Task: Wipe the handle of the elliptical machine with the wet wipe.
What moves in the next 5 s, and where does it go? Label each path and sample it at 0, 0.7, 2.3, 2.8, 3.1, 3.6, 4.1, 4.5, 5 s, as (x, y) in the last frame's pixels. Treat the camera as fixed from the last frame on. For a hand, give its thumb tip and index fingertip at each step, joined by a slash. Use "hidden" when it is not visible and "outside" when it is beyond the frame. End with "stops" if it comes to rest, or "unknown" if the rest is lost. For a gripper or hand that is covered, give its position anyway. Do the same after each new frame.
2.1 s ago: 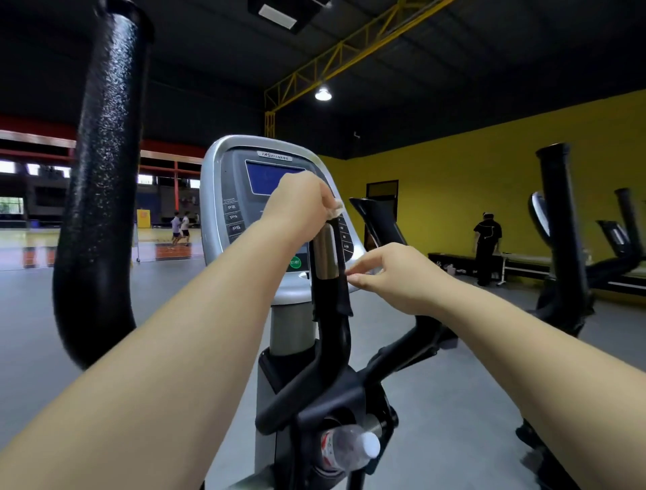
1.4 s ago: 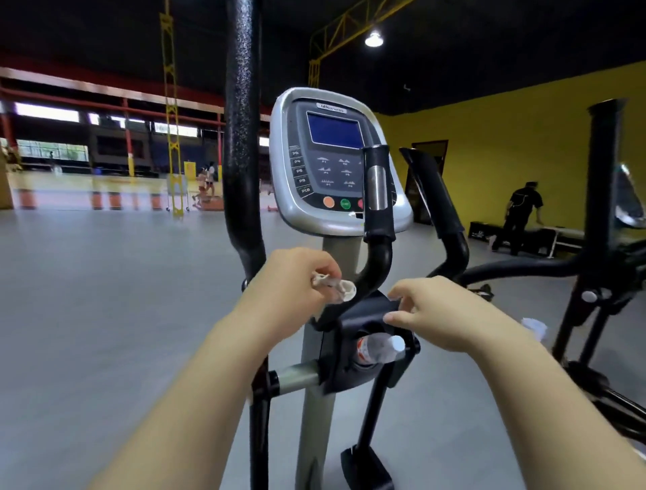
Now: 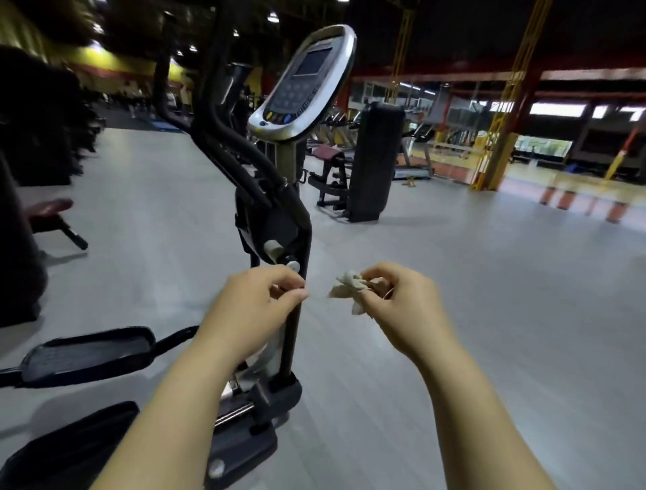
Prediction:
crumpled white wet wipe: (353, 289) (247, 154) (223, 2) (205, 60) outside (206, 100) outside (232, 44) (229, 40)
left hand: (308, 286)/(310, 285) (200, 168)/(199, 169) (194, 82)/(201, 68) (183, 81)/(195, 78) (200, 57)/(207, 45) (201, 57)/(208, 53) (218, 33)/(216, 17) (216, 24)/(215, 7) (207, 50)/(213, 51)
right hand: (363, 288)/(356, 284) (251, 159)/(241, 150) (221, 19)/(226, 13) (204, 70)/(214, 72) outside (212, 105)/(212, 108) outside (233, 63)/(230, 52) (232, 52)/(228, 45)

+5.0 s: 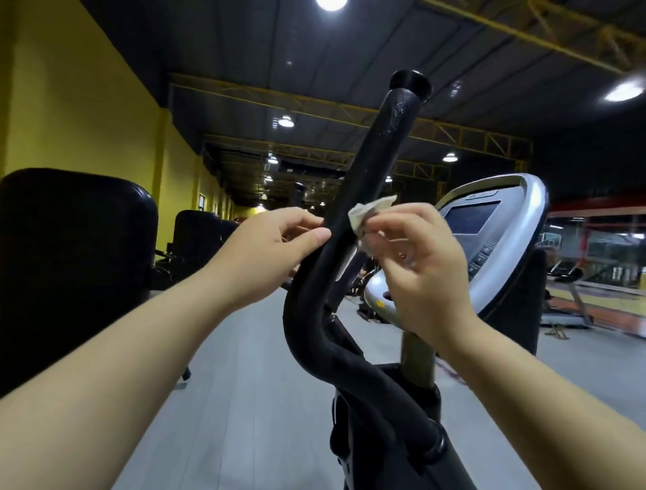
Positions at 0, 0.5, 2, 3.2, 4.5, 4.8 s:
crumpled white wet wipe: (368, 213) (371, 92) (299, 285) (417, 73) (352, 147) (316, 220)
left hand: (327, 230)/(337, 230) (320, 237)/(333, 229) (290, 289)/(303, 306) (398, 68)/(422, 79) (330, 164)/(362, 142) (292, 231)/(324, 210)
right hand: (371, 231)/(365, 221) (377, 99)/(364, 104) (349, 187)/(352, 191) (401, 156)/(407, 158) (378, 178)/(389, 184) (320, 222)/(349, 231)

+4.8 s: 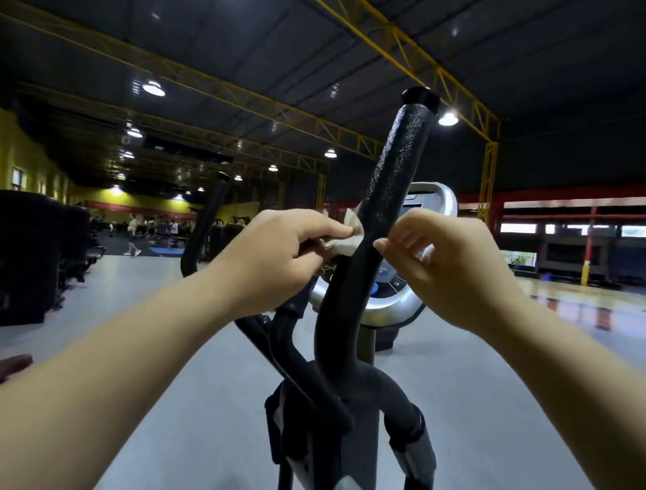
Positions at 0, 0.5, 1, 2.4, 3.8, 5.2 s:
crumpled white wet wipe: (345, 234) (296, 370) outside (500, 387) (281, 313) (196, 298)
left hand: (316, 246)/(354, 223) (282, 373)/(308, 379) outside (488, 388)/(488, 386) (277, 322)/(273, 325) (222, 309)/(225, 313)
right hand: (375, 240)/(387, 247) (381, 353)/(389, 360) outside (502, 382)/(499, 383) (283, 309)/(280, 312) (193, 294)/(196, 293)

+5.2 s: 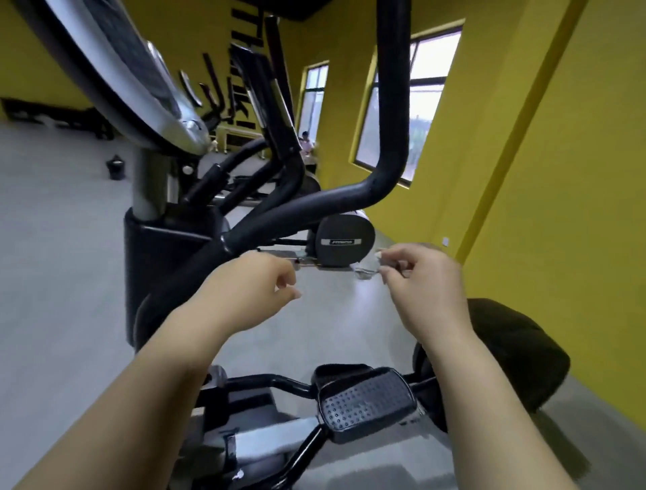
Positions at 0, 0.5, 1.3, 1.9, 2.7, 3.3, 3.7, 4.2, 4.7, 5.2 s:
crumpled white wet wipe: (371, 268) (341, 184) (319, 187) (376, 167) (377, 137) (396, 96) outside (403, 12) outside outside
left hand: (302, 285)/(295, 283) (242, 258)/(232, 228) (235, 251)/(232, 228) (317, 201)/(319, 191) (340, 189)/(343, 178) (382, 160)/(365, 179) (394, 85)/(387, 89) (393, 48)/(385, 9) (370, 35)/(374, 27) outside
right hand: (383, 260)/(375, 252) (344, 189)/(345, 173) (323, 194)/(327, 179) (380, 185)/(376, 164) (371, 145)/(378, 155) (413, 113)/(403, 99) outside (412, 34)/(406, 4) (399, 33)/(382, 14) outside

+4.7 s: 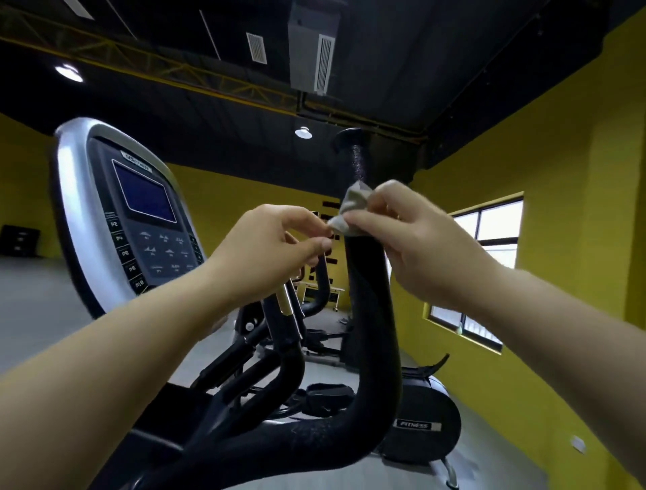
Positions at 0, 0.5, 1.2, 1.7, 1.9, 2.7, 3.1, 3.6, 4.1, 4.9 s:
crumpled white wet wipe: (351, 209) (338, 159) (350, 352) (389, 299) (383, 227) (377, 290) (391, 411) (387, 424) (401, 307) (391, 294)
left hand: (333, 242)/(339, 233) (316, 201)/(335, 173) (346, 246)/(351, 215) (363, 243)/(352, 229) (373, 223)/(349, 217) (375, 242)/(384, 232) (391, 315)/(409, 289) (387, 317)/(387, 305) (393, 267)/(368, 254) (386, 286)/(375, 287)
right hand: (362, 240)/(351, 220) (342, 165)/(343, 156) (375, 365)/(356, 360) (408, 327)/(388, 295) (389, 252)/(380, 225) (373, 313)/(385, 308) (388, 420)/(401, 422) (413, 415)/(386, 405) (408, 331)/(370, 307) (397, 292)/(389, 262)

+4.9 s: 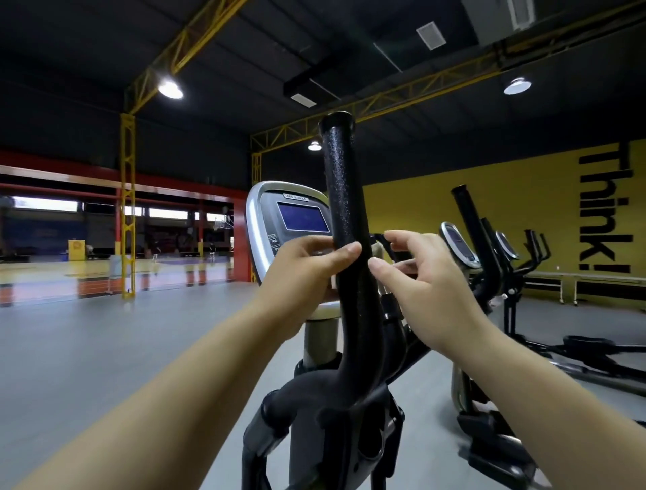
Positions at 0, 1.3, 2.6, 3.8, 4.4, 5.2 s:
crumpled white wet wipe: (378, 255) (349, 117) (529, 317) (390, 282) (370, 249) (381, 256)
left hand: (357, 248)/(365, 251) (370, 135)/(353, 128) (513, 334)/(512, 313) (403, 319)/(390, 304) (405, 320)/(389, 310) (389, 299)/(380, 304)
right hand: (373, 252)/(380, 224) (339, 209)/(348, 175) (536, 318)/(567, 335) (400, 290)/(390, 284) (375, 252)/(370, 245) (389, 265)/(380, 258)

